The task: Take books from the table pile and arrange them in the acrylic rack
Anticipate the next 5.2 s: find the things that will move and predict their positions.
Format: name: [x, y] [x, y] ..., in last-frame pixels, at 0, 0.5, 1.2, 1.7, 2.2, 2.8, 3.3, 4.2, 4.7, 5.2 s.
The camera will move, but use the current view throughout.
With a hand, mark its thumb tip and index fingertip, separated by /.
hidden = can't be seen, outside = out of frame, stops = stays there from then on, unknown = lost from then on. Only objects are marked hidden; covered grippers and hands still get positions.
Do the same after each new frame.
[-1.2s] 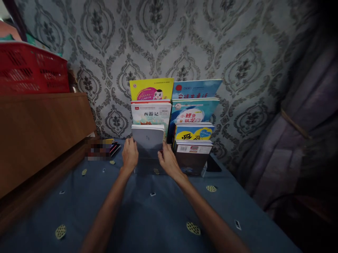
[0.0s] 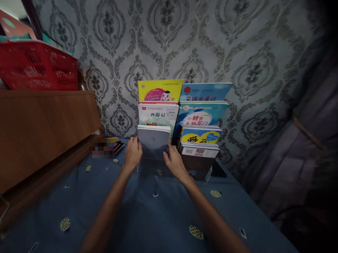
red magazine with black back cover: [107, 148] [107, 148] [108, 151] [106, 179] [123, 226] [144, 212] [143, 207] [147, 208] [149, 210] [146, 208]
left hand: [138, 143]/[141, 139] [124, 147]/[124, 142] [113, 161]/[112, 157] [100, 193]/[109, 184] outside/[121, 234] [118, 201]/[135, 196] [125, 190]/[137, 185] [154, 189]/[162, 184] [155, 220]/[175, 224] [136, 202]/[146, 197]
right hand: [164, 152]/[164, 140] [160, 163]/[163, 150] [152, 204]/[147, 194] [150, 203]/[143, 199] [146, 208]/[138, 204] [138, 223]/[140, 200] [147, 204]/[147, 189] [168, 184]/[162, 174] [164, 188]/[159, 178] [161, 196]/[157, 186]

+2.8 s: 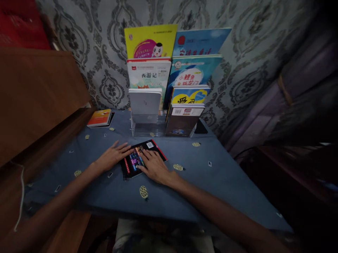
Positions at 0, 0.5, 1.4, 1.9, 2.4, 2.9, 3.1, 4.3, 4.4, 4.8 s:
left hand: [120, 156]/[134, 151] [125, 148]/[135, 144] [149, 145]/[156, 142] [150, 163]/[165, 164] [135, 155]/[142, 151] [121, 146]/[126, 138] [121, 146]/[126, 139] [134, 154]/[133, 147] [135, 154]/[134, 146] [139, 154]/[139, 146]
right hand: [137, 166]/[138, 153] [144, 155]/[143, 146] [160, 140]/[155, 134] [157, 143]/[153, 137] [154, 149]/[151, 144] [130, 153]/[126, 150] [121, 164]/[116, 162] [164, 172]/[157, 160] [164, 173]/[157, 161] [166, 165]/[168, 146]

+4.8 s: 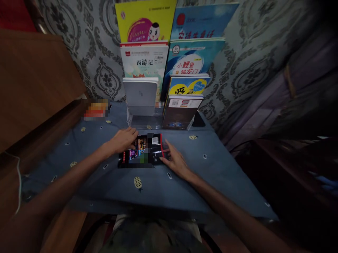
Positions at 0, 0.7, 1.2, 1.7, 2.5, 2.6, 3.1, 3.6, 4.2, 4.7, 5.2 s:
left hand: [135, 146]/[135, 138] [132, 145]/[137, 143] [131, 144]/[133, 140] [132, 141]/[134, 136] [131, 141]/[134, 135] [131, 140]/[134, 135] [143, 140]/[150, 135] [154, 156]/[164, 153] [138, 139]/[145, 137] [130, 135]/[136, 132] [140, 143]/[139, 134]
right hand: [161, 157]/[164, 138] [152, 170]/[147, 164] [145, 172]/[140, 158] [138, 156]/[134, 150] [151, 134]/[148, 130] [153, 131]/[149, 128] [154, 128]/[150, 124] [153, 128]/[148, 126] [152, 134]/[147, 130] [132, 149]/[128, 144] [124, 183]/[121, 165]

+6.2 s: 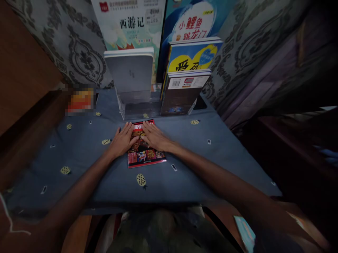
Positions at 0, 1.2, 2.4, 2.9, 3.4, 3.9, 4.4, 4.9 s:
red magazine with black back cover: [145, 143] [141, 146] [137, 142] [138, 142] [136, 145] [139, 142] stops
left hand: [137, 137]/[135, 125] [146, 137]/[142, 125] [156, 146]/[152, 146] [156, 146]/[153, 146] [152, 142]/[153, 138] [155, 158]/[153, 140] [151, 160]/[152, 153] [151, 162]/[153, 155]
right hand: [140, 137]/[140, 126] [146, 163]/[148, 146] [174, 134]/[166, 130] [172, 138]/[164, 132] [157, 137]/[152, 136] [149, 132]/[144, 129] [151, 139]/[145, 131] [152, 155]/[148, 140]

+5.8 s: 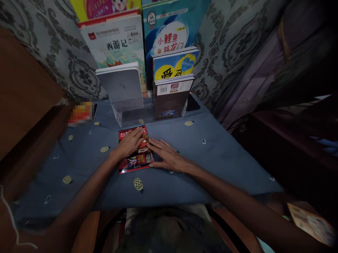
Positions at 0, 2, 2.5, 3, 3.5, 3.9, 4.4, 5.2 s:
red magazine with black back cover: [135, 149] [133, 134] [131, 128] [117, 79] [118, 76] [120, 79] [124, 84] [124, 89]
right hand: [148, 167]/[144, 144] [145, 135]/[148, 137] [143, 132]/[147, 133] [136, 88]/[140, 86] [137, 88]/[141, 84] [138, 91]/[139, 87] [136, 95]/[134, 90] [135, 94]/[139, 82]

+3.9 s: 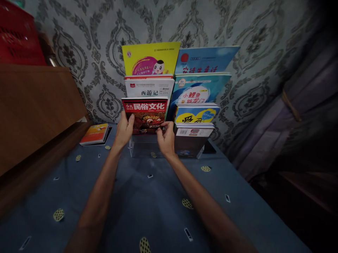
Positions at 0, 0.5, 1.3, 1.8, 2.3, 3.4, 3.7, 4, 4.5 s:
red magazine with black back cover: [146, 117] [147, 121] [147, 125] stops
left hand: [134, 114]/[133, 111] [134, 116]/[131, 112] [130, 119]/[130, 104] [131, 119]/[130, 105] [130, 121]/[130, 113] [129, 121]/[125, 106] [129, 121]/[128, 106] [130, 122]/[128, 106] [129, 121]/[128, 110]
right hand: [159, 129]/[161, 126] [156, 132]/[155, 127] [156, 131]/[160, 120] [156, 131]/[160, 124] [156, 131]/[159, 124] [155, 126]/[162, 116] [153, 116]/[160, 101] [151, 114]/[158, 104] [152, 114]/[158, 104]

